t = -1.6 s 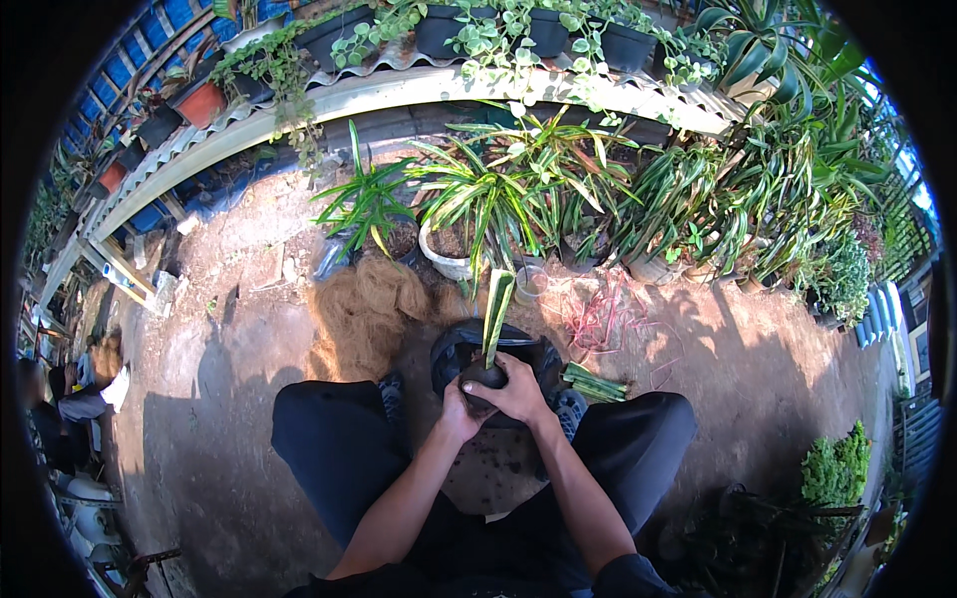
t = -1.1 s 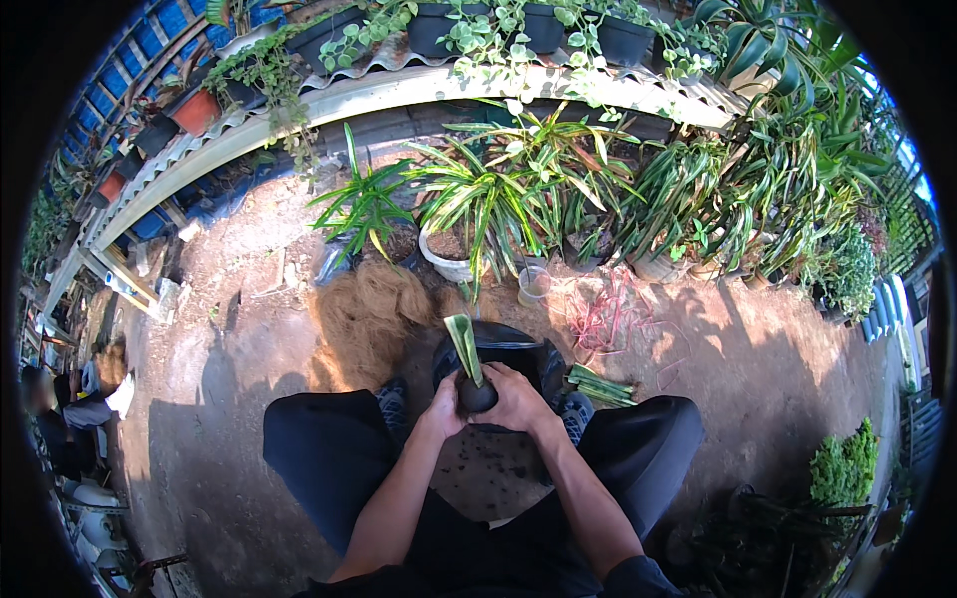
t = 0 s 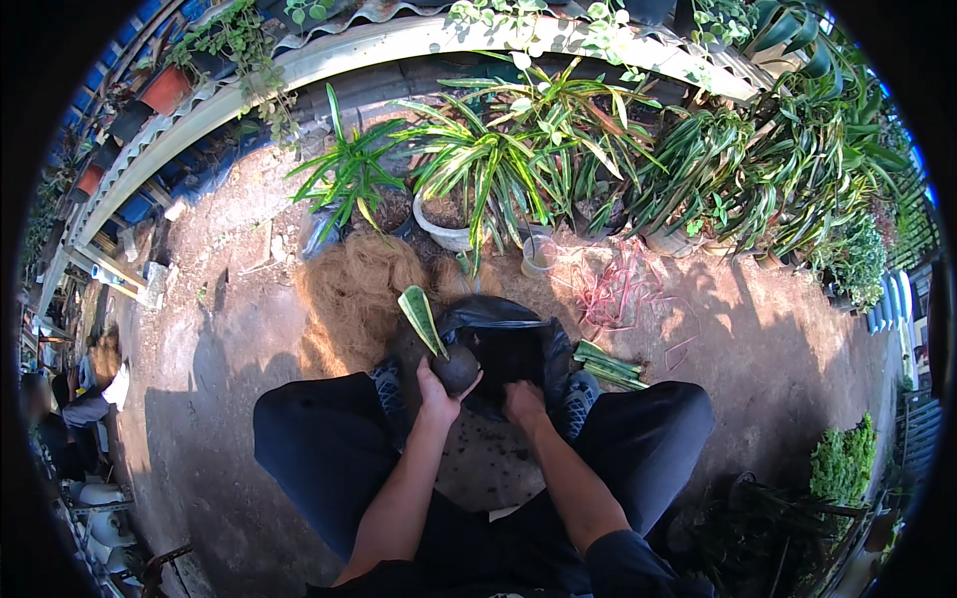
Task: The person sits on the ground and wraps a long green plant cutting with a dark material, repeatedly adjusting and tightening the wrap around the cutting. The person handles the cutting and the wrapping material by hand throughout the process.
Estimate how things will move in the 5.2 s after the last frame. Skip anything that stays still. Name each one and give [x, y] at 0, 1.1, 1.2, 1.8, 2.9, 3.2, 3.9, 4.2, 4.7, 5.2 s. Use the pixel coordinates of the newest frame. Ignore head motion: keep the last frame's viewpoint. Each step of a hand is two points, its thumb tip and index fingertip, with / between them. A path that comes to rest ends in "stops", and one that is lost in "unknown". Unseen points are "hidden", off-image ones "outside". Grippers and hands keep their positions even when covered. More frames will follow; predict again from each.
green leaf cutting with soil ball: [452, 365] [456, 373] [457, 373] [460, 370] [459, 363] [459, 364] [462, 357] stops
left hand: [426, 353]/[456, 349] [430, 360]/[460, 358] [432, 356]/[463, 355] [434, 355]/[467, 355] [434, 349]/[467, 349] [433, 350]/[465, 348] [435, 350]/[462, 340] [440, 345]/[470, 341] stops
right hand: [509, 403]/[508, 395] [513, 406]/[511, 392] [514, 402]/[512, 387] [516, 388]/[517, 379] [521, 335]/[511, 347] [516, 341]/[510, 360] [511, 355]/[509, 352] [515, 353]/[511, 352] [511, 365]/[513, 349] [505, 369]/[505, 350]

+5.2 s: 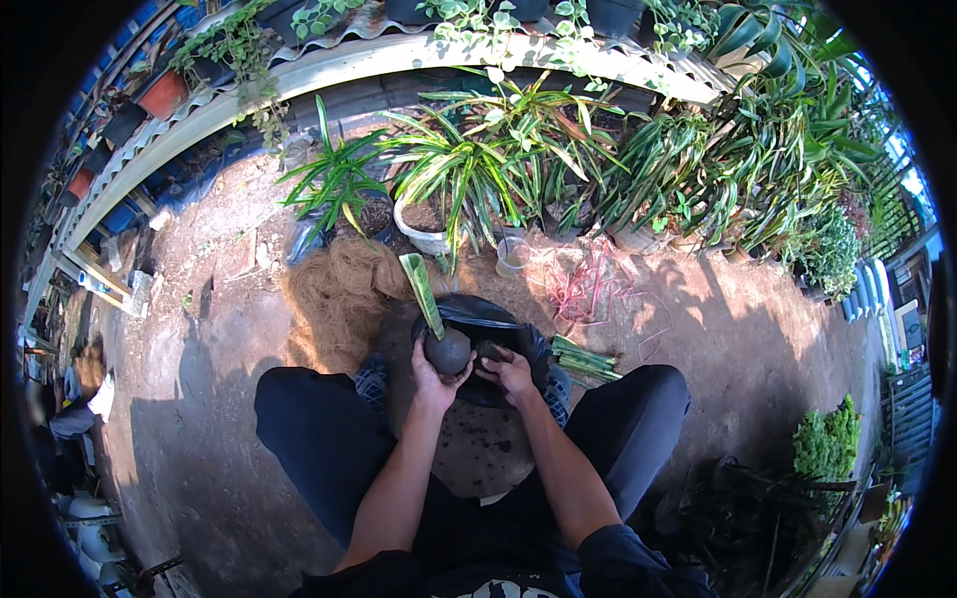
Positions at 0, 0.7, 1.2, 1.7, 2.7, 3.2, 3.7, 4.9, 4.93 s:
green leaf cutting with soil ball: [446, 345] [444, 343] [447, 347] [448, 357] [439, 356] [443, 356] [450, 354] [478, 359] [477, 356]
left hand: [419, 332]/[455, 335] [418, 335]/[454, 330] [421, 337]/[454, 331] [417, 341]/[455, 336] [410, 340]/[442, 337] [416, 341]/[449, 333] [427, 343]/[452, 334] [450, 349]/[476, 342] [450, 348]/[476, 341]
right hand: [483, 362]/[483, 344] [487, 356]/[488, 348] [488, 351]/[488, 346] [493, 346]/[489, 346] [495, 352]/[492, 338] [489, 345]/[492, 327] [477, 345]/[475, 327] [457, 358]/[486, 336] [458, 356]/[487, 334]

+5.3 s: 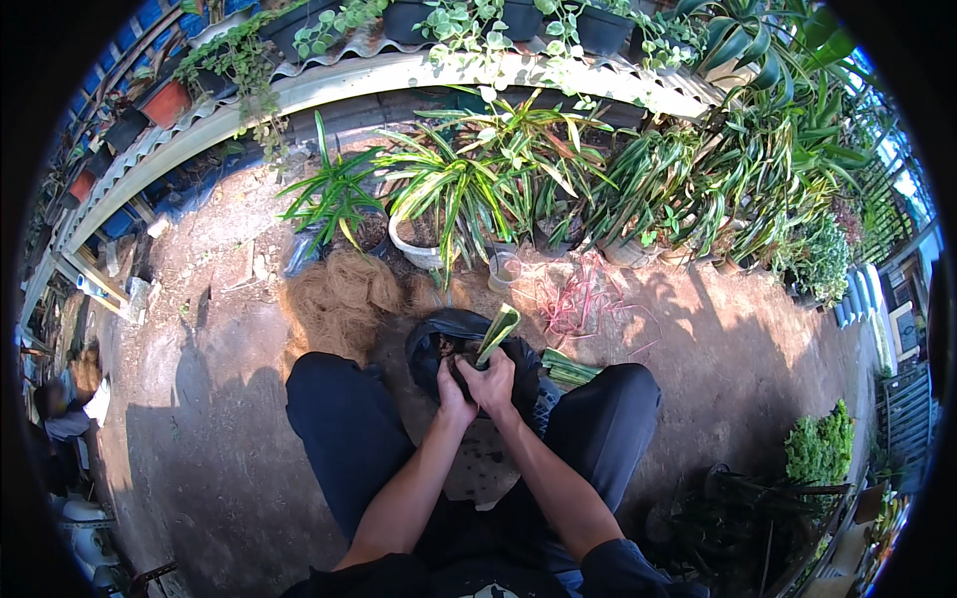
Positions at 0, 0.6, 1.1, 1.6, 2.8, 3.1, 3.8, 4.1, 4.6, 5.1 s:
right hand: [459, 361]/[473, 354] [459, 363]/[467, 347] [462, 359]/[471, 351] [457, 362]/[470, 346] [463, 355]/[470, 357] [456, 354]/[471, 341] [469, 345]/[472, 336] [481, 344]/[469, 334] [482, 349]/[475, 340] [478, 358]/[474, 340]

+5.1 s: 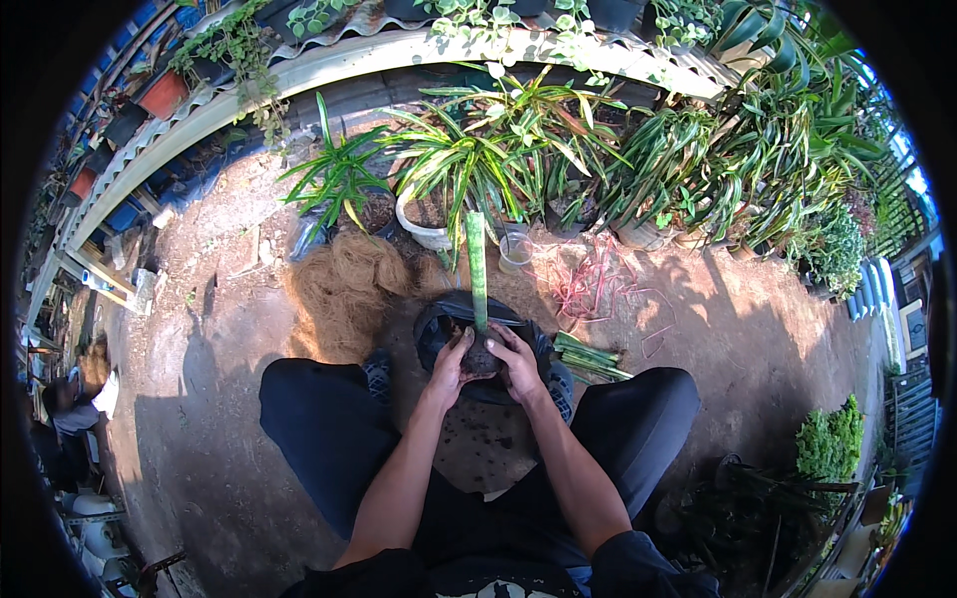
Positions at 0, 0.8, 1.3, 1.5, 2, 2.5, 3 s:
green leaf cutting with soil ball: [480, 344] [482, 339] [479, 339] [482, 333] [488, 329] stops

